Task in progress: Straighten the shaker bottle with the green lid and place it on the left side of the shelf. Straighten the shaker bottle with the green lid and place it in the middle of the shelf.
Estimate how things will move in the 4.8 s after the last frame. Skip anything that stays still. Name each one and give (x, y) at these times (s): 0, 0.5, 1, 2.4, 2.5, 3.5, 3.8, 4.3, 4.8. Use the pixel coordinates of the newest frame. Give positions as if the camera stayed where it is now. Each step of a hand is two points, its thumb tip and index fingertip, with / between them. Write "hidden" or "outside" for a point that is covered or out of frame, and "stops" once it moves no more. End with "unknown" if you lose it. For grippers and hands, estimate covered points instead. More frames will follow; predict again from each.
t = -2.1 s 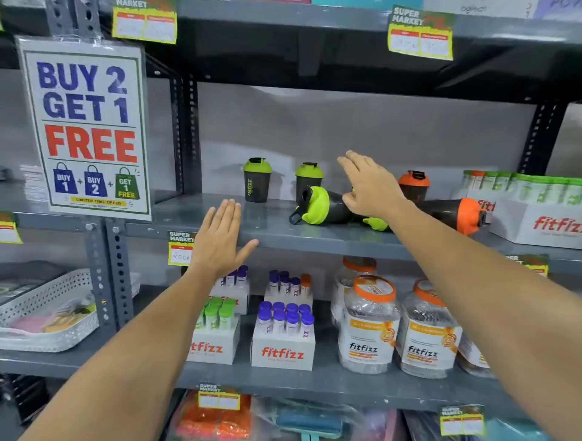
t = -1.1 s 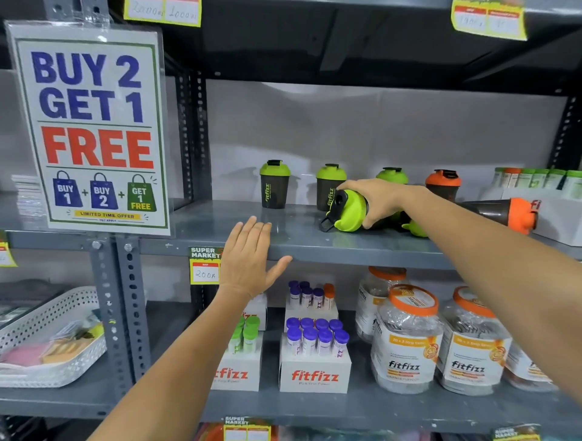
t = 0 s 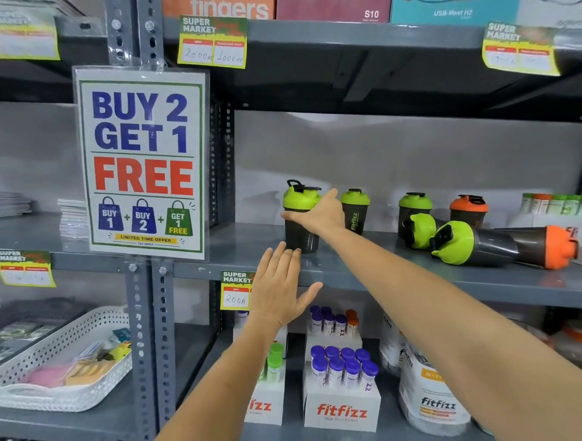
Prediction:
black shaker bottle with green lid: (474, 246) (474, 246) (474, 246) (474, 246) (474, 246) (474, 246) (474, 246) (493, 245) (467, 241)
left hand: (317, 276)/(290, 254) (296, 275)/(273, 250) (289, 275)/(267, 261) (289, 275)/(266, 265) (288, 275)/(266, 265) (304, 274)/(289, 264) (363, 279)/(344, 262) (362, 275)/(348, 259) (361, 275)/(345, 257)
right hand: (282, 212)/(322, 199) (294, 175)/(330, 175) (291, 191)/(312, 194) (289, 204)/(306, 188) (292, 204)/(303, 188) (337, 196)/(339, 175) (410, 195)/(413, 182) (485, 246)/(456, 224) (451, 247)/(436, 217)

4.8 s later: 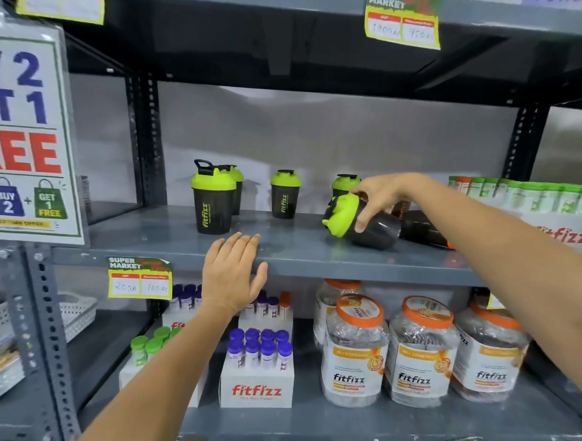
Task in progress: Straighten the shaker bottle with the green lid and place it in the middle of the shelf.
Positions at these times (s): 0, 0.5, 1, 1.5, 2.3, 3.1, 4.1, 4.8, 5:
black shaker bottle with green lid: (362, 223) (290, 202) (288, 205) (288, 205) (283, 206) (287, 205) stops
left hand: (261, 258)/(250, 240) (262, 258)/(248, 240) (261, 261)/(249, 240) (261, 260)/(249, 240) (262, 260)/(249, 240) (262, 261)/(250, 242) (263, 261)/(250, 245) (373, 268)/(353, 241) (373, 274)/(355, 249)
right hand: (355, 229)/(350, 199) (273, 197)/(299, 188) (274, 201)/(311, 193) (274, 151)/(308, 157) (267, 178)/(288, 173) (263, 187)/(293, 178) (284, 199)/(284, 170) (375, 196)/(381, 174) (383, 203)/(389, 183)

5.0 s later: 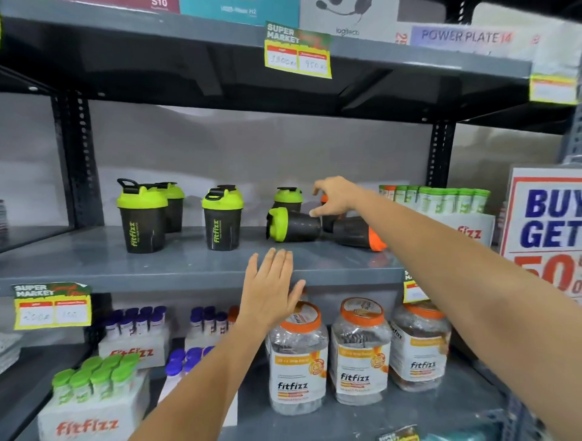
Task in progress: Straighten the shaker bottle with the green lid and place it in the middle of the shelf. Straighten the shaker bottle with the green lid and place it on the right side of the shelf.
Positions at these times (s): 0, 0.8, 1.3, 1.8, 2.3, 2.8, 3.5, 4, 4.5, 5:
right hand: (309, 213)/(316, 194) (295, 237)/(272, 201) (292, 237)/(281, 202) (276, 217)/(310, 188) (274, 189)/(302, 181) (281, 195)/(301, 190) (277, 199)/(298, 195) (280, 201)/(294, 194) (280, 204)/(292, 190) (295, 185)/(319, 182)

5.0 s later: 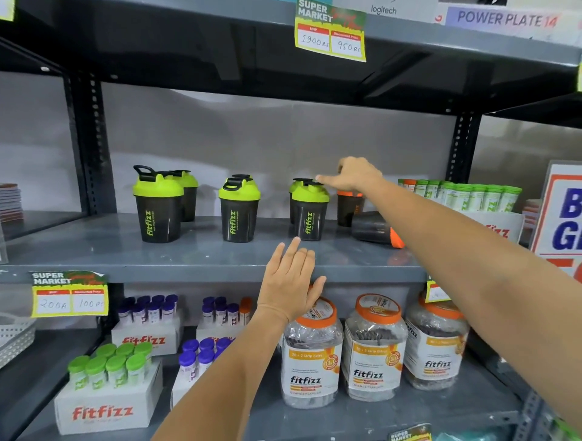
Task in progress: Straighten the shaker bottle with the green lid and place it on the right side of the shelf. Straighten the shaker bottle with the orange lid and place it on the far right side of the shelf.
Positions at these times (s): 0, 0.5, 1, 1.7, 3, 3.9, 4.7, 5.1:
black shaker bottle with orange lid: (377, 230) (377, 230) (446, 236) (438, 221) (403, 218) (394, 217) (388, 217) (387, 216)
left hand: (320, 274)/(306, 254) (346, 276)/(325, 254) (396, 266)/(368, 248) (396, 265)/(371, 252) stops
right hand: (316, 176)/(340, 174) (372, 189)/(402, 189) (391, 228)/(406, 211) (406, 218)/(395, 194) (383, 203)/(363, 183) (370, 198)/(369, 188) (364, 193)/(379, 187) (365, 194)/(370, 186)

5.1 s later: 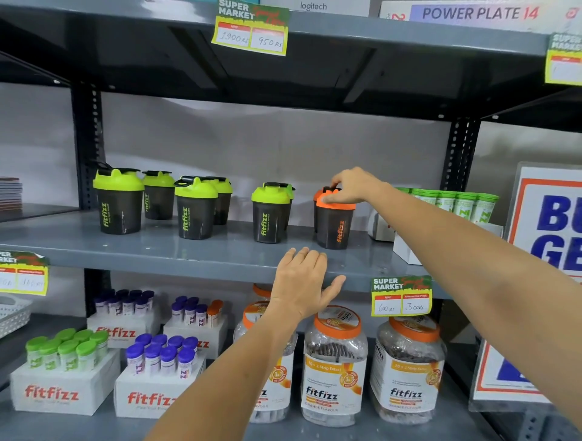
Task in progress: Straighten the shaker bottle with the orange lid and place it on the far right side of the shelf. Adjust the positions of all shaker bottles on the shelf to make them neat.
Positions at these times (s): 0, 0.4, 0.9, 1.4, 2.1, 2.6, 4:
left hand: (339, 272)/(319, 260) (339, 272)/(318, 260) (338, 274)/(318, 265) (314, 236)/(308, 230) (314, 246)/(321, 241) (270, 242)/(278, 247) (239, 243)/(257, 238)
right hand: (324, 198)/(335, 190) (327, 215)/(338, 192) (327, 215)/(338, 192) (373, 206)/(365, 217) (360, 225)/(344, 240) (345, 225)/(350, 244) (287, 238)/(286, 243)

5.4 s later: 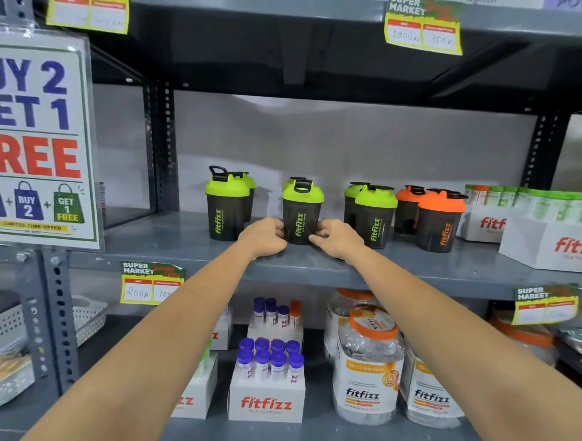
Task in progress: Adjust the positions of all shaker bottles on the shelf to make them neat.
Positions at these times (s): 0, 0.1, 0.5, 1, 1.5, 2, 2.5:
left hand: (281, 243)/(291, 239) (280, 242)/(288, 244) (280, 244)/(285, 242) (205, 233)/(207, 240) (212, 241)/(210, 223) (214, 240)/(211, 227) (217, 240)/(211, 226)
right hand: (309, 236)/(312, 232) (309, 236)/(310, 232) (313, 234)/(315, 236) (283, 236)/(289, 240) (234, 235)/(253, 226) (231, 236)/(244, 226) (234, 235)/(248, 232)

